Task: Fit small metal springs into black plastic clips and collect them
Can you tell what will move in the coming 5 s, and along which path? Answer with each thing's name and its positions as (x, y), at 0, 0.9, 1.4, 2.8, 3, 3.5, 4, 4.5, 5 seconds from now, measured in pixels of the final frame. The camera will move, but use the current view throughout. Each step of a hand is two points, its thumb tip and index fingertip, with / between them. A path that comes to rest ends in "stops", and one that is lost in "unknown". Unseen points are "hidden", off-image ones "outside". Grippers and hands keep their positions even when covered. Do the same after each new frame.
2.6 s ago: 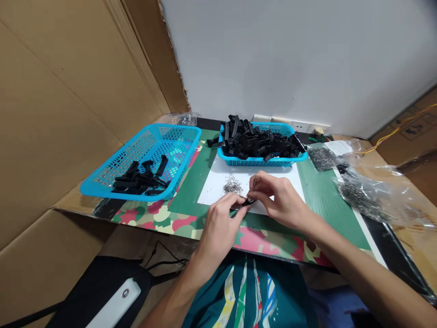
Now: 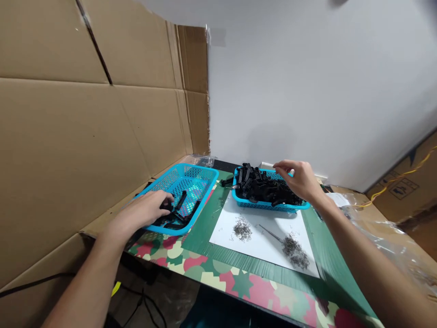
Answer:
black plastic clip: hidden (182, 189) (255, 228) (251, 229) (250, 227) (255, 230) (247, 225) (248, 225) (252, 227)
right hand: (277, 170)/(271, 172) (272, 228)/(271, 231) (265, 229)/(265, 230) (269, 231)/(267, 235) (266, 233)/(265, 236) (260, 243)/(259, 237) (260, 238)/(259, 242) (259, 238)/(258, 242) (263, 241)/(261, 250)

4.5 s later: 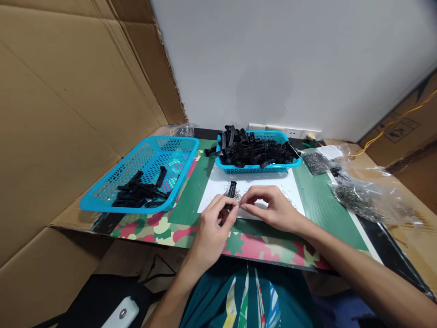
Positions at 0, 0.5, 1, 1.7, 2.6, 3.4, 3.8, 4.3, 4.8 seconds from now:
black plastic clip: (230, 195) (235, 196) (240, 199) (240, 201) (248, 208) (244, 213) stops
left hand: (238, 206)/(240, 210) (234, 209)/(227, 183) (237, 212)/(238, 189) (231, 207)/(233, 200) (242, 216)/(244, 214) (245, 217)/(246, 217) (245, 217)/(245, 218) (246, 218)/(248, 220) (244, 218)/(246, 217)
right hand: (242, 206)/(241, 210) (246, 209)/(244, 218) (245, 215)/(246, 222) (248, 205)/(240, 211) (262, 195)/(264, 193) (246, 200)/(248, 193) (245, 200)/(250, 194) (248, 206)/(251, 200) (250, 199)/(251, 191)

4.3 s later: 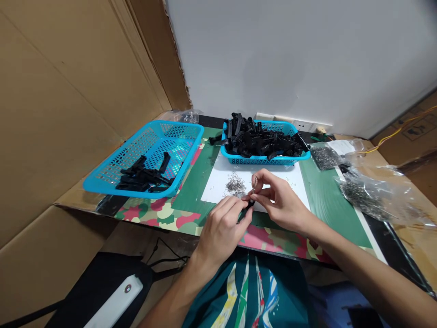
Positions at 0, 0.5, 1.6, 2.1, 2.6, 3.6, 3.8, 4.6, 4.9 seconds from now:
black plastic clip: (247, 207) (248, 205) (254, 198) (253, 197) (251, 193) (247, 192) (248, 193) (249, 192) (249, 201)
left hand: (249, 208)/(250, 210) (247, 207)/(249, 207) (247, 205)/(251, 198) (249, 207)/(252, 201) (247, 205)/(258, 196) (248, 201)/(252, 201) (248, 201)/(252, 201) (247, 202)/(254, 199) (248, 206)/(253, 196)
right hand: (252, 196)/(256, 190) (255, 189)/(256, 181) (292, 168)/(288, 171) (288, 174)/(288, 178) (286, 178)/(287, 182) (261, 197)/(259, 194) (255, 202)/(251, 198) (265, 181)/(266, 186) (265, 187)/(266, 193)

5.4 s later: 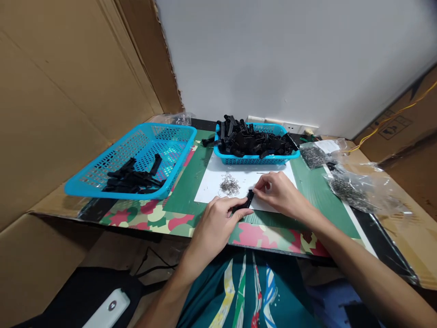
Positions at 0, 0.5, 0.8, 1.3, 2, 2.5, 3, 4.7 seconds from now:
thin metal tool: (259, 172) hidden hidden hidden (261, 174) hidden hidden (252, 187)
left hand: (248, 210)/(250, 201) (247, 208)/(250, 203) (247, 209)/(251, 203) (244, 206)/(249, 201) (243, 206)/(247, 198) (243, 207)/(247, 199) (244, 208)/(251, 204) (251, 114)/(249, 106)
right hand: (255, 190)/(257, 195) (254, 189)/(257, 194) (253, 190)/(258, 197) (262, 179)/(258, 181) (266, 175)/(262, 176) (253, 179)/(254, 182) (252, 181)/(256, 186) (284, 166)/(279, 170)

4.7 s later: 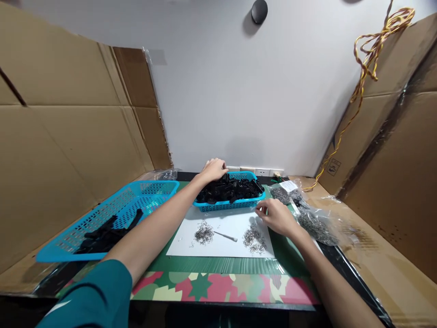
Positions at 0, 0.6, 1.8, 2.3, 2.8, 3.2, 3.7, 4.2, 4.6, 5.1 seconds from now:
black plastic clip: hidden hidden (156, 197) (226, 246) (232, 251) (232, 252) (231, 249) stops
thin metal tool: (225, 236) (225, 236) (225, 236) (225, 236) (225, 236) (225, 236) (225, 236) (225, 236) (232, 226) hidden
left hand: (229, 168)/(227, 163) (150, 208)/(146, 210) (155, 198)/(159, 191) (224, 256)/(229, 249) (229, 264)/(235, 252) (229, 265)/(235, 253) (229, 262)/(234, 251) stops
right hand: (257, 210)/(255, 214) (262, 224)/(263, 227) (250, 224)/(255, 226) (238, 236)/(243, 240) (238, 241)/(244, 244) (237, 241)/(243, 246) (236, 238)/(241, 246) (238, 231)/(237, 231) (244, 223)/(241, 226) (231, 234)/(237, 232)

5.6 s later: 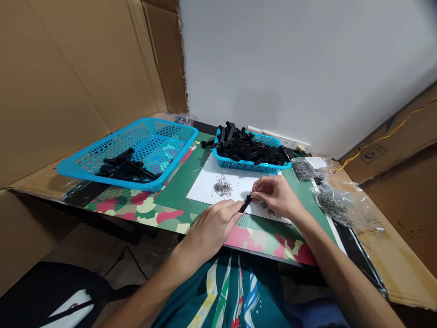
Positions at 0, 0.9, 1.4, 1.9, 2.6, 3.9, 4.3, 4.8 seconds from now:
black plastic clip: (245, 204) (239, 206) (231, 191) (224, 196) (226, 180) (231, 183) stops
left hand: (242, 213)/(248, 205) (243, 215)/(248, 207) (233, 202)/(241, 194) (231, 196)/(234, 196) (222, 191)/(228, 189) (230, 195)/(230, 185) stops
right hand: (249, 194)/(253, 195) (237, 184)/(237, 185) (243, 186)/(242, 187) (235, 196)/(230, 187) (236, 196)/(236, 200) (234, 198)/(231, 207) (236, 203)/(235, 209) (235, 202)/(232, 208)

